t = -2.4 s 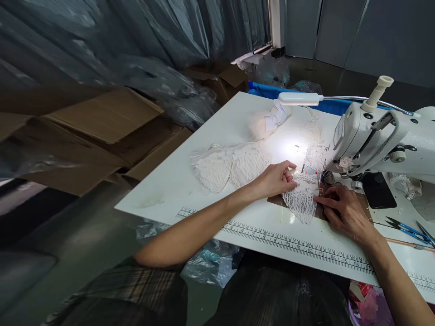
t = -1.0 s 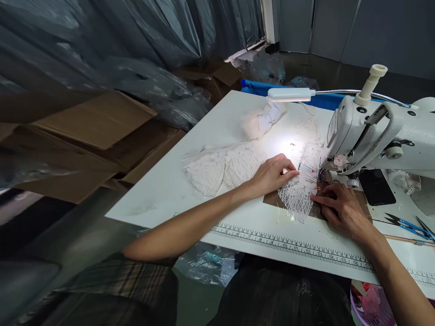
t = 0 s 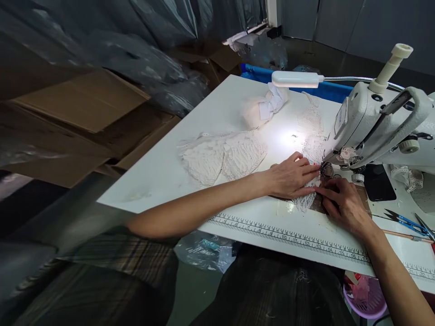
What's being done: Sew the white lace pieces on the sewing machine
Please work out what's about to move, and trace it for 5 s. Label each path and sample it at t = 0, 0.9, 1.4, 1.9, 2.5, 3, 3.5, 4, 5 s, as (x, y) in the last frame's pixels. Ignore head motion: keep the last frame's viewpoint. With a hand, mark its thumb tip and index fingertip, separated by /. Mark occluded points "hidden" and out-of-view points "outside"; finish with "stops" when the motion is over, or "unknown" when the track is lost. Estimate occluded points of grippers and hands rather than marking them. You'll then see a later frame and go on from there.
white lace piece: (307, 190) (310, 191) (312, 190) (313, 186) (314, 174) (312, 174) (314, 173) (313, 170) (314, 168)
left hand: (315, 190)/(317, 176) (316, 188)/(318, 174) (317, 187)/(313, 184) (316, 188)/(315, 177) (317, 178)/(318, 166) (313, 164)/(317, 159) (314, 184)/(310, 186) (317, 181)/(317, 181) (315, 189)/(310, 189)
right hand: (325, 196)/(311, 187) (326, 193)/(313, 186) (327, 193)/(315, 187) (326, 191)/(317, 182) (326, 189)/(318, 176) (335, 187)/(329, 171) (317, 199)/(318, 186) (324, 190)/(318, 181) (328, 191)/(317, 179)

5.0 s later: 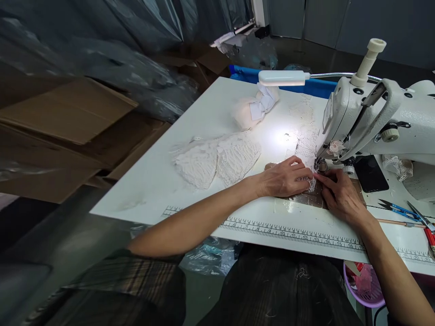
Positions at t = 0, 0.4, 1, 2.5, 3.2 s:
white lace piece: (308, 164) (308, 164) (308, 158) (306, 150) (303, 144)
left hand: (310, 184)/(305, 185) (309, 187)/(306, 189) (305, 189)/(306, 186) (307, 185)/(312, 169) (310, 176)/(314, 155)
right hand: (323, 186)/(312, 175) (323, 186)/(312, 175) (321, 185)/(311, 175) (333, 168)/(329, 178) (327, 180)/(324, 169)

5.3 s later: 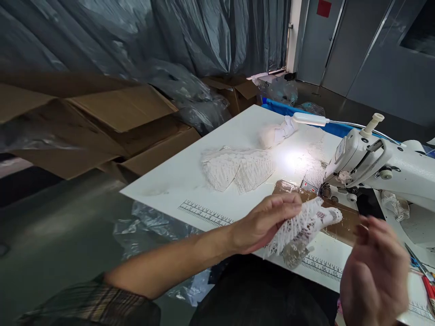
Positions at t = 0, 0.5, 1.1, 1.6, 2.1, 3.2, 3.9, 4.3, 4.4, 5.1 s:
white lace piece: hidden (297, 263) (313, 208) (313, 211) (301, 211) (301, 210) (299, 210) (299, 210) (299, 210) (303, 210)
right hand: (344, 264)/(350, 229) (292, 267)/(305, 277) (333, 203)/(334, 208) (331, 202)/(333, 205) (321, 200)/(316, 199) (324, 212)/(314, 202) (322, 220)/(308, 214) stops

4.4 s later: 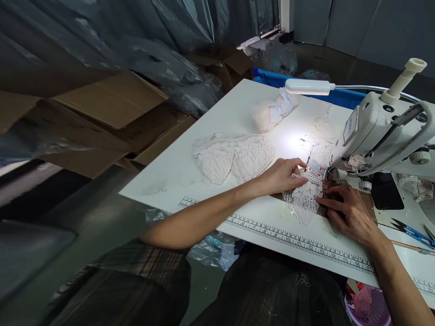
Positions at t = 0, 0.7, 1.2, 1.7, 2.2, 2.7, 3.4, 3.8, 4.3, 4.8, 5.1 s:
white lace piece: (304, 197) (308, 197) (310, 201) (305, 197) (304, 198) (304, 199) (307, 201) (310, 202) (313, 191) stops
left hand: (307, 180)/(306, 169) (314, 204)/(312, 199) (314, 214)/(318, 192) (306, 179)/(301, 180) (305, 177)/(302, 180) (305, 178)/(302, 180) (315, 191)/(315, 187) (319, 200)/(318, 184) (320, 190)/(323, 180) stops
right hand: (329, 206)/(314, 200) (327, 207)/(313, 200) (331, 202)/(316, 193) (329, 195)/(318, 181) (329, 196)/(316, 183) (339, 197)/(325, 186) (330, 206)/(315, 200) (330, 204)/(316, 198) (332, 198)/(319, 189) stops

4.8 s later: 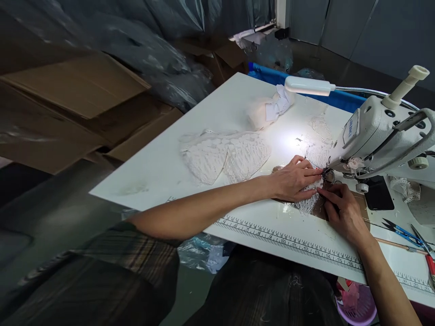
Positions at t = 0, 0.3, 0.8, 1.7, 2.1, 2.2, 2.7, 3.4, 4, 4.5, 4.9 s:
white lace piece: (310, 192) (311, 192) (313, 191) (312, 181) (317, 180) (317, 180) (318, 181) (316, 176) (315, 176) (315, 177) (318, 172)
left hand: (316, 191)/(322, 181) (316, 190)/(320, 180) (317, 193)/(317, 186) (313, 167)/(317, 161) (311, 195)/(308, 193) (313, 193)/(309, 193) (318, 191)/(316, 193) (317, 196)/(312, 197) (315, 197)/(310, 200) (314, 202)/(310, 201) (312, 206)/(308, 203)
right hand: (328, 199)/(315, 191) (328, 199)/(315, 190) (327, 198)/(317, 188) (339, 197)/(333, 183) (342, 205)/(333, 193) (335, 206)/(327, 193) (320, 206)/(311, 195) (331, 195)/(321, 183) (330, 195)/(318, 184) (330, 196)/(318, 186) (329, 198)/(318, 188)

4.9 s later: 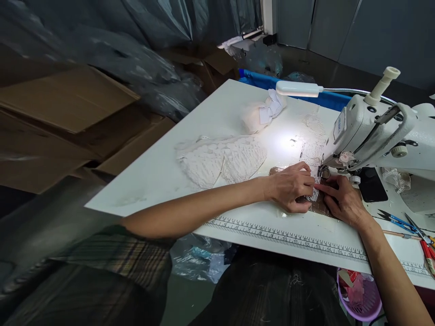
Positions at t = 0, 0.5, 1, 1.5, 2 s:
white lace piece: (313, 169) (312, 166) (311, 163) (311, 160) (309, 154)
left hand: (309, 202)/(306, 199) (310, 201)/(309, 192) (310, 198)/(313, 185) (312, 197)/(313, 181) (314, 196)/(316, 175)
right hand: (325, 193)/(314, 185) (324, 189)/(316, 178) (324, 190)/(315, 179) (324, 189)/(316, 178) (331, 186)/(322, 177)

